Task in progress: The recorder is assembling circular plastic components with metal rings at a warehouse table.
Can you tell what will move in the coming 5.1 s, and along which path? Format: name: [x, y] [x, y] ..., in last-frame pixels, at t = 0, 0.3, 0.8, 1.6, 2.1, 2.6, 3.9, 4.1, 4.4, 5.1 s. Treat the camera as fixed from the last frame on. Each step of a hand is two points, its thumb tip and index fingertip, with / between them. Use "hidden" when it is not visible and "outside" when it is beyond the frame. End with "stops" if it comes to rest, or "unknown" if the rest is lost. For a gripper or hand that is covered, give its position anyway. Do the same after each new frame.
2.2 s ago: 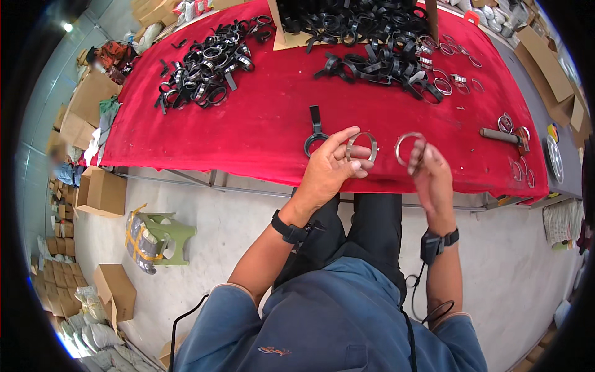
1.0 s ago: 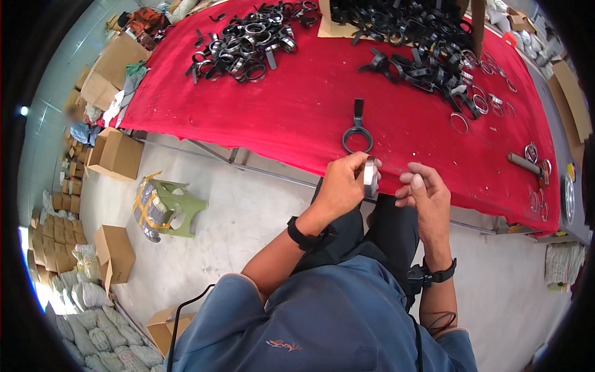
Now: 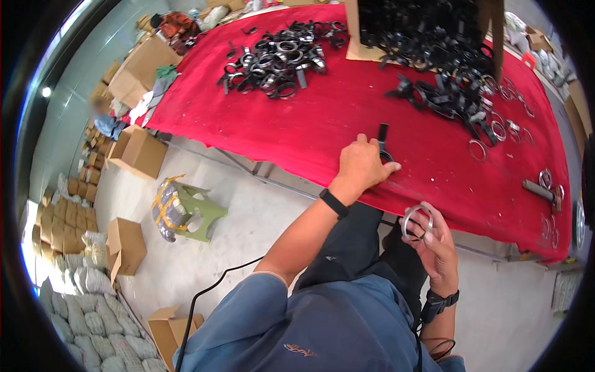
silver metal ring: [416, 223] [439, 215] [450, 217] [450, 216] [431, 213] [414, 216] [411, 205] [418, 219] [423, 225] [404, 200]
black plastic ring with handle: [384, 151] [378, 151] [392, 174] [404, 192] [402, 197] [402, 206] [414, 204] [422, 215] [427, 221] [404, 196]
left hand: [395, 165]/[369, 150] [390, 168]/[364, 149] [392, 191]/[392, 162] [401, 219]/[406, 178] [400, 226]/[399, 180] [396, 235]/[406, 190] [400, 182]/[393, 200] [410, 196]/[401, 210] [417, 201]/[403, 217] [395, 185]/[394, 183]
right hand: [430, 232]/[422, 202] [460, 232]/[442, 188] [479, 217]/[441, 190] [479, 214]/[444, 191] [447, 218]/[439, 189] [405, 235]/[421, 196] [427, 205]/[425, 200] [451, 198]/[430, 213] [461, 202]/[435, 219] [466, 208]/[439, 213]

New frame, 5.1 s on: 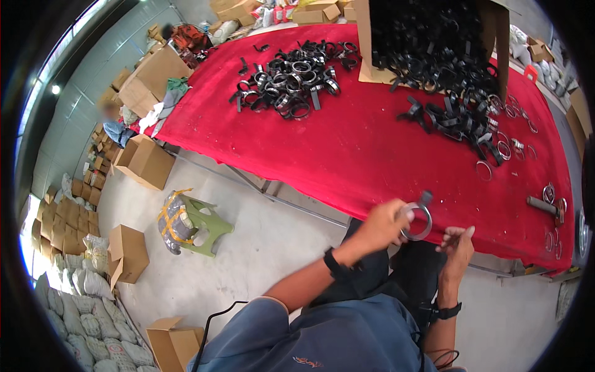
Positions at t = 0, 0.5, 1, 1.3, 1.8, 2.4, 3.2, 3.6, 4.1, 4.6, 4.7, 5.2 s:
silver metal ring: [416, 221] [313, 89] hidden hidden hidden hidden hidden hidden hidden hidden hidden hidden
silver metal ring: [483, 170] [483, 170] [480, 170] [486, 180] [465, 190] [466, 187] [477, 192] [477, 192] [472, 190] [473, 190] [469, 189] [462, 207]
black plastic ring with handle: [417, 218] [313, 87] hidden hidden hidden hidden hidden hidden hidden hidden hidden hidden
black plastic ring with handle: hidden hidden [413, 110] [420, 111] [402, 132] [412, 126] [440, 190] [419, 212] [411, 225] [404, 217] [403, 219] [407, 212]
left hand: [409, 207]/[408, 205] [322, 84]/[323, 87] [430, 133]/[425, 107] [430, 116]/[416, 101] [394, 111]/[398, 128] [416, 119]/[407, 133] [436, 215]/[446, 164] [413, 209]/[422, 194] [399, 224]/[416, 205] [404, 229]/[406, 203] [401, 224]/[403, 200] [402, 210]/[407, 191]
right hand: [474, 228]/[449, 233] [474, 239]/[452, 246] [475, 174]/[491, 163] [481, 180]/[495, 171] [479, 184]/[477, 182] [459, 187]/[466, 178] [446, 192]/[443, 179] [429, 212]/[428, 198] [463, 186]/[479, 174] [463, 196]/[479, 182] [465, 195]/[476, 179] [487, 204]/[453, 188]

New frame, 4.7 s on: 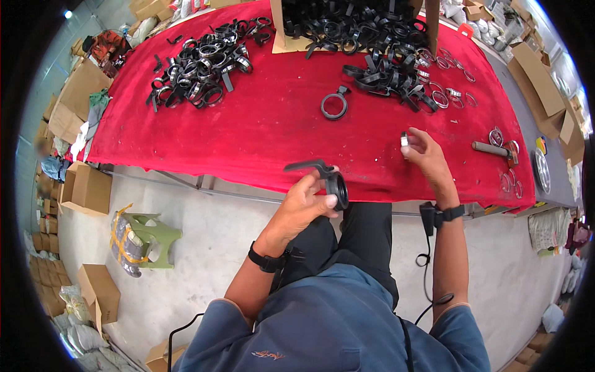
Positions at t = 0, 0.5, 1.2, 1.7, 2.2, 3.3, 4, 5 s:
silver metal ring: [405, 144] [399, 165] [362, 195] [350, 199] [348, 198] [370, 199] [382, 187] hidden
black plastic ring with handle: [336, 188] [337, 181] [346, 186] [347, 193] [348, 190] [365, 192] [380, 184] hidden
left hand: [334, 194]/[333, 168] [329, 181]/[334, 158] [340, 190]/[345, 166] [339, 197]/[344, 175] [346, 198]/[350, 178] [345, 178]/[341, 192] [374, 189]/[365, 187] [311, 106]/[293, 82]
right hand: [403, 150]/[412, 132] [428, 158]/[386, 146] [362, 219]/[370, 165] [356, 221]/[358, 181] [353, 217]/[360, 179] [418, 170]/[381, 182] [422, 151]/[393, 180] [449, 172]/[432, 187]

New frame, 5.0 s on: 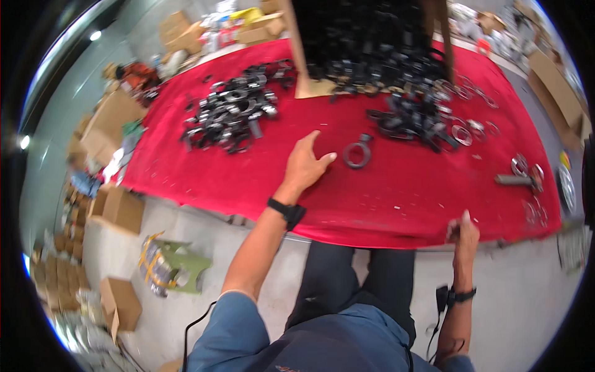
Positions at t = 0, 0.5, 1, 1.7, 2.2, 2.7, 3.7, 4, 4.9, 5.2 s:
silver metal ring: hidden [456, 134] [457, 162] [381, 191] [395, 201] [398, 205] [437, 192] [446, 200] [414, 236] [425, 243]
silver metal ring: hidden [455, 135] [459, 163] [390, 191] [403, 201] [397, 203] [405, 167] [413, 154] stops
silver metal ring: hidden [456, 135] [461, 163] [442, 188] [478, 135] stops
left hand: [332, 155]/[315, 132] [354, 170]/[339, 139] [338, 154]/[321, 133] [381, 181]/[381, 180] [390, 194]/[392, 197] [393, 186]/[392, 197] [400, 157]/[394, 158] [403, 165]/[393, 153] [404, 234]/[414, 219] [389, 194]/[387, 174]
right hand: [469, 212]/[453, 228] [456, 145]/[456, 120] [462, 165]/[462, 149] [440, 193]/[450, 173] [399, 219]/[410, 182] [411, 214]/[414, 192] [450, 196]/[449, 187] [461, 205]/[459, 192] [418, 238]/[406, 229] [439, 256]/[422, 222]

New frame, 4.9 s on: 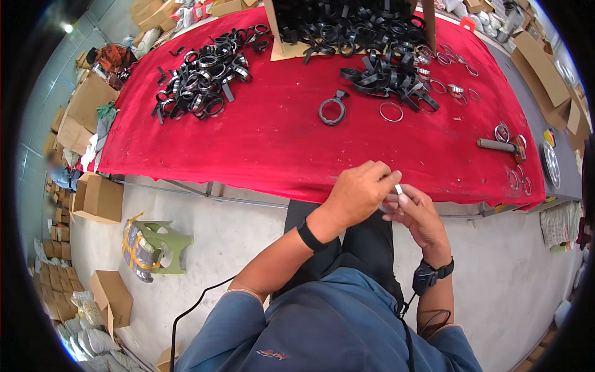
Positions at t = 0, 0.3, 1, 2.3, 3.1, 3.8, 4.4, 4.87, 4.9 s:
black plastic ring with handle: [332, 111] [332, 111] [360, 140] [392, 167] [387, 183] [390, 176] [402, 195] [408, 194] [409, 193]
silver metal ring: [397, 193] [409, 200] [428, 187] [420, 192] [407, 185] [394, 178] [404, 201] [409, 200] [411, 199]
left hand: [387, 190]/[397, 174] [369, 148]/[366, 127] [363, 148]/[356, 136] [392, 190]/[392, 145] [384, 211]/[391, 158] [389, 194]/[386, 184] [398, 189]/[387, 198] [402, 185]/[389, 201] [404, 184]/[391, 199]
right hand: [402, 194]/[389, 186] [425, 213]/[405, 178] [456, 189]/[427, 167] [434, 203]/[427, 170] unknown

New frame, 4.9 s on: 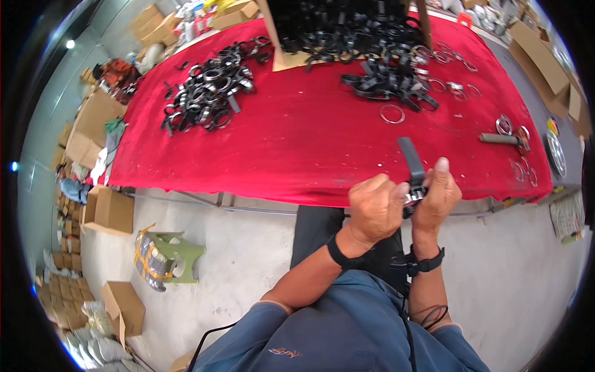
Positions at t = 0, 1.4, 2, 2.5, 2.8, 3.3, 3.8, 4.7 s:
black plastic ring with handle: [414, 192] [276, 87] stops
silver metal ring: [392, 114] [392, 114] [394, 113] [390, 148] [390, 148] [389, 149] [391, 151] [371, 183]
black plastic ring with handle: [427, 101] [425, 104] [439, 138] [412, 138] [354, 147] [320, 160] [322, 171] [355, 177]
left hand: [405, 182]/[395, 198] [382, 133]/[379, 116] [388, 135]/[388, 119] [362, 156]/[362, 133] [358, 164]/[349, 135] [291, 163]/[320, 139] [294, 173]/[321, 149] [345, 194]/[344, 159]
right hand: [447, 159]/[425, 184] [430, 110]/[432, 97] [439, 147]/[447, 136] [410, 150]/[420, 136] [356, 166]/[363, 144] [382, 148]/[386, 123] [415, 131]/[379, 127] [375, 199]/[373, 153]

